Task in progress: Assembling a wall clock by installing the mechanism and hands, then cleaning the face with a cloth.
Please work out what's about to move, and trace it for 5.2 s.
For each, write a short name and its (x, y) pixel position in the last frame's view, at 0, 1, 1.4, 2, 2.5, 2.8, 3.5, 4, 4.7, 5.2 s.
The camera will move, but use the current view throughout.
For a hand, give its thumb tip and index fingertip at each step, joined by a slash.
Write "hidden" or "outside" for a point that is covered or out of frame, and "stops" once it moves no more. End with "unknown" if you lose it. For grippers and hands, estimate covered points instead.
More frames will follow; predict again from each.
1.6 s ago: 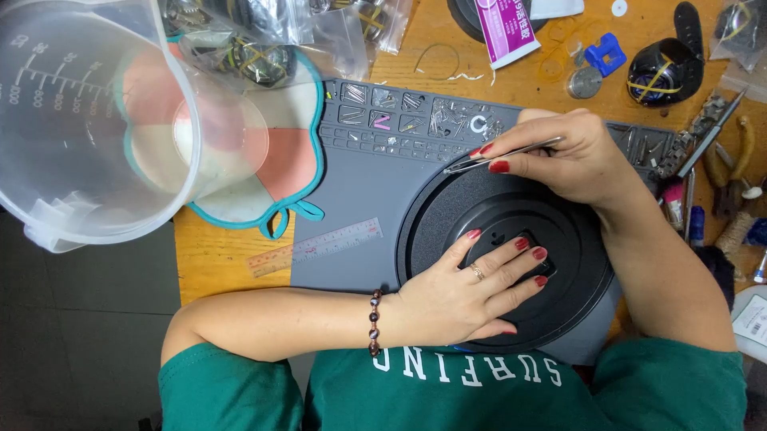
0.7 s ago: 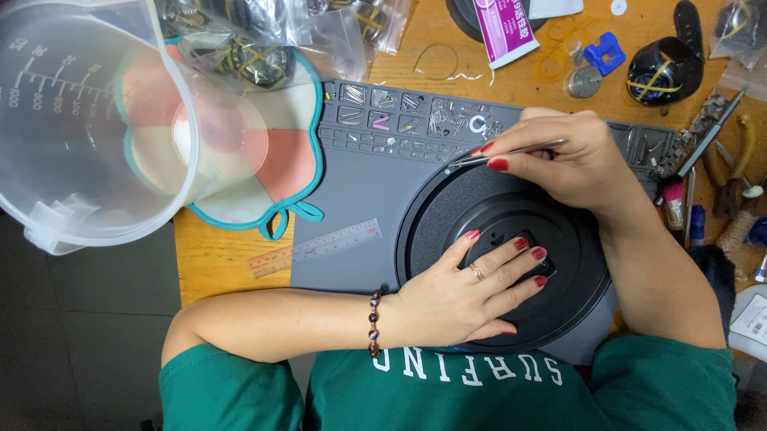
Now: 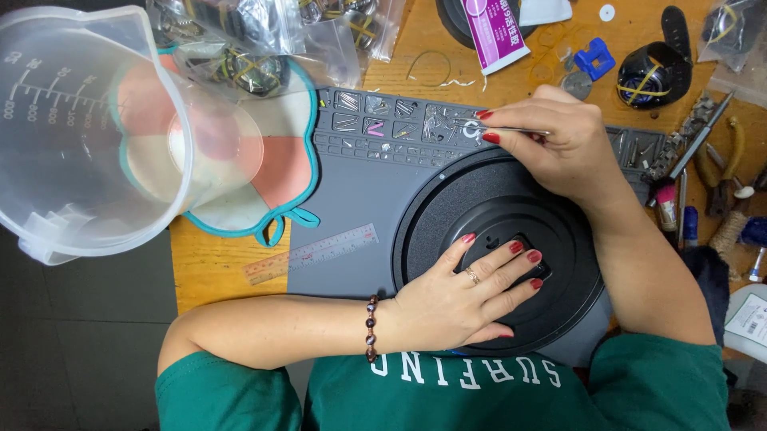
metal tweezers: (509, 129) (610, 147) (681, 243) (657, 225) (665, 233) (658, 235) (528, 127) (518, 115) (585, 151) (606, 373)
tiny silver screw: hidden (526, 139) (619, 211) (601, 192) stops
tiny silver screw: hidden hidden hidden hidden hidden hidden hidden hidden (510, 150) (584, 345)
left hand: (511, 335)/(537, 281) (517, 335)/(557, 294) (531, 339)/(559, 292) (527, 343)/(557, 296) (527, 341)/(554, 296) (528, 341)/(557, 296) (518, 336)/(540, 289) (516, 337)/(541, 289) (521, 331)/(543, 291) (525, 317)/(551, 291)
right hand: (487, 132)/(485, 124) (590, 148)/(596, 133) (674, 240)/(679, 231) (646, 220)/(655, 211) (656, 228)/(662, 221) (649, 227)/(651, 219) (510, 125)/(513, 120) (501, 114)/(499, 114) (571, 141)/(572, 135) (616, 392)/(624, 387)

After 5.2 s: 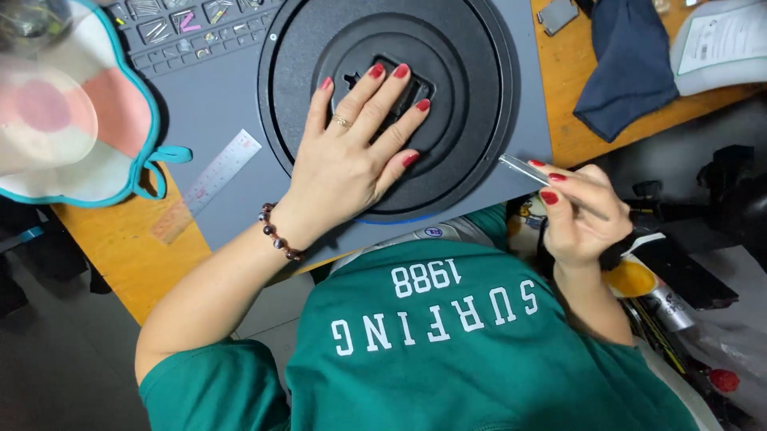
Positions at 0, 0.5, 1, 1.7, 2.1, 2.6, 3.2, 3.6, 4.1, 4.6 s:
metal tweezers: (533, 174) (516, 180) (518, 179) outside outside outside outside (474, 140) (381, 218) (378, 217)
tiny silver screw: hidden hidden hidden hidden hidden hidden outside (420, 142) (349, 207) (345, 207)
left hand: (414, 151)/(424, 106) (414, 152)/(420, 108) (416, 149)/(419, 107) (401, 159)/(395, 108) (402, 153)/(395, 104) (401, 153)/(394, 104) (395, 144)/(395, 102) (340, 114)/(374, 72) (338, 117)/(381, 83) (337, 119)/(380, 85)
right hand: (549, 188)/(555, 178) (528, 194)/(531, 187) (527, 190)/(533, 181) outside outside outside outside (484, 149)/(486, 135) (389, 219)/(380, 224) (381, 219)/(369, 220)

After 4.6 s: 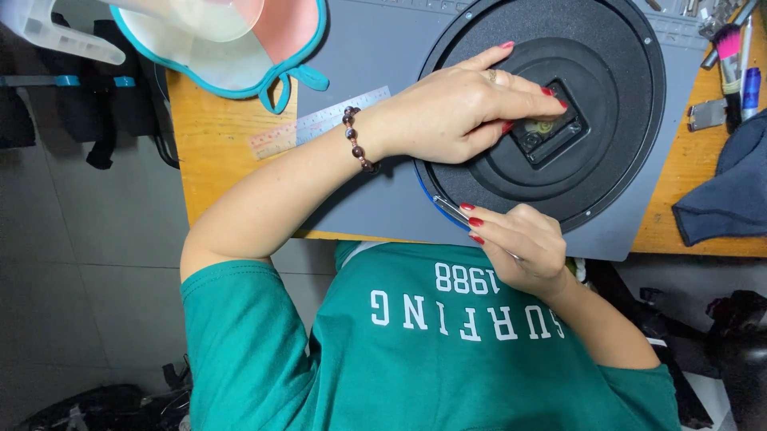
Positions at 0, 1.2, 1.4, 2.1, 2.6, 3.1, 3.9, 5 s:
metal tweezers: (470, 223) (471, 221) (470, 221) (486, 218) (714, 162) (691, 166) (691, 166) hidden
dark gray precision screwdriver: (733, 24) (733, 24) (733, 24) (733, 24) (733, 24) (733, 24) outside outside
left hand: (495, 119)/(562, 108) (499, 119)/(560, 111) (499, 122)/(561, 111) (498, 122)/(565, 111) (536, 130)/(585, 116) (541, 128)/(585, 115) (538, 140)/(572, 120) (540, 183)/(579, 122)
right hand: (477, 227)/(474, 224) (483, 230)/(480, 218) (480, 229)/(478, 221) (504, 240)/(504, 225) (724, 172)/(736, 165) outside outside outside

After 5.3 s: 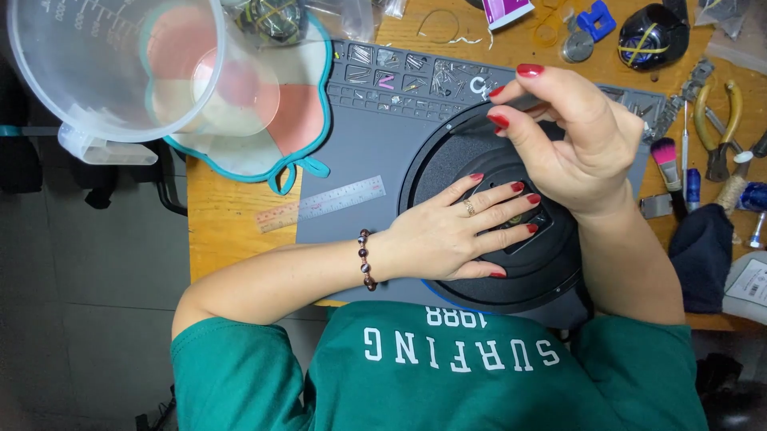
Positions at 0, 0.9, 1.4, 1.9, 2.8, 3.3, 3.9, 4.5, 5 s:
dark gray precision screwdriver: (485, 105) (474, 110) (470, 112) (475, 111) (465, 120) (470, 117) (472, 104) (460, 110) (461, 108)
left hand: (504, 273)/(533, 227) (501, 272)/(530, 227) (504, 271)/(533, 226) (505, 273)/(533, 227) (508, 272)/(536, 226) (476, 160)/(454, 159) (474, 120)/(475, 108) (466, 123)/(466, 121) (469, 126)/(475, 111)
right hand: (497, 107)/(527, 75) (485, 98)/(501, 71) (483, 105)/(476, 80) (492, 103)/(488, 77) (473, 113)/(475, 95) (492, 108)/(491, 79) (480, 108)/(487, 84) (484, 120)/(475, 84) (484, 111)/(483, 85)

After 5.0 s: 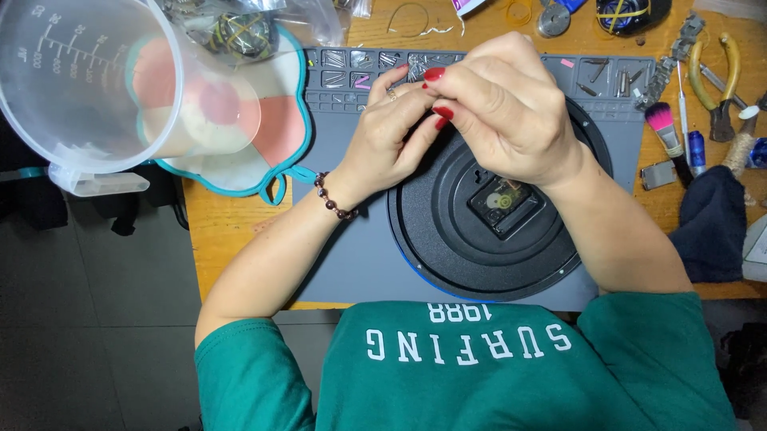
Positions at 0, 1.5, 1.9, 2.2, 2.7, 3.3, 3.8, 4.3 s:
dark gray precision screwdriver: (431, 99) (715, 101) (709, 105) (709, 100) (703, 105) (701, 109) (703, 108) (708, 109)
left hand: (440, 117)/(445, 101) (484, 156)/(440, 38) (555, 271)/(586, 196) (553, 275)/(581, 198) (556, 269)/(581, 199) (558, 265)/(584, 199) stops
right hand: (438, 101)/(432, 75) (726, 91)/outside (709, 99)/outside (709, 94)/outside (709, 99)/(729, 82) (715, 109)/(741, 87) (720, 109)/(722, 77) (722, 110)/(730, 84)

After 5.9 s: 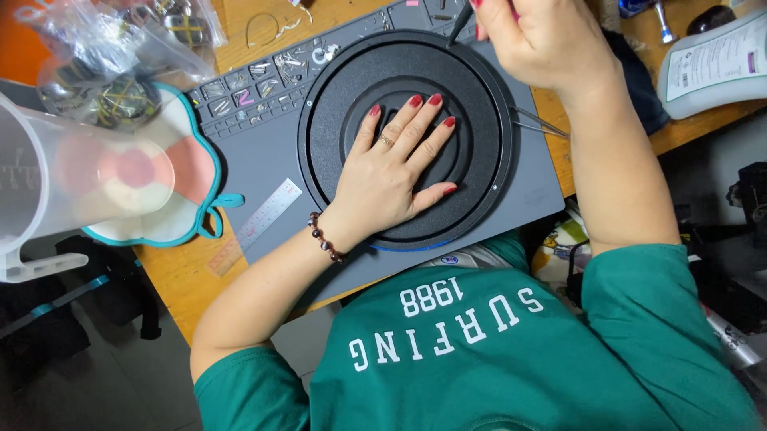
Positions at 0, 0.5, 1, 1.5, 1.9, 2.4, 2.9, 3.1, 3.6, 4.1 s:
dark gray precision screwdriver: hidden hidden hidden (556, 181) (546, 180) (519, 178) (532, 176) (529, 186) (527, 173) (520, 195)
left hand: (456, 183)/(451, 121) (456, 183)/(451, 118) (456, 179)/(452, 115) (454, 177)/(450, 114) (454, 176)/(451, 113) (455, 176)/(450, 112) (528, 189)/(514, 164) (528, 184)/(521, 175) (533, 197)/(530, 173) (525, 207)/(522, 189)

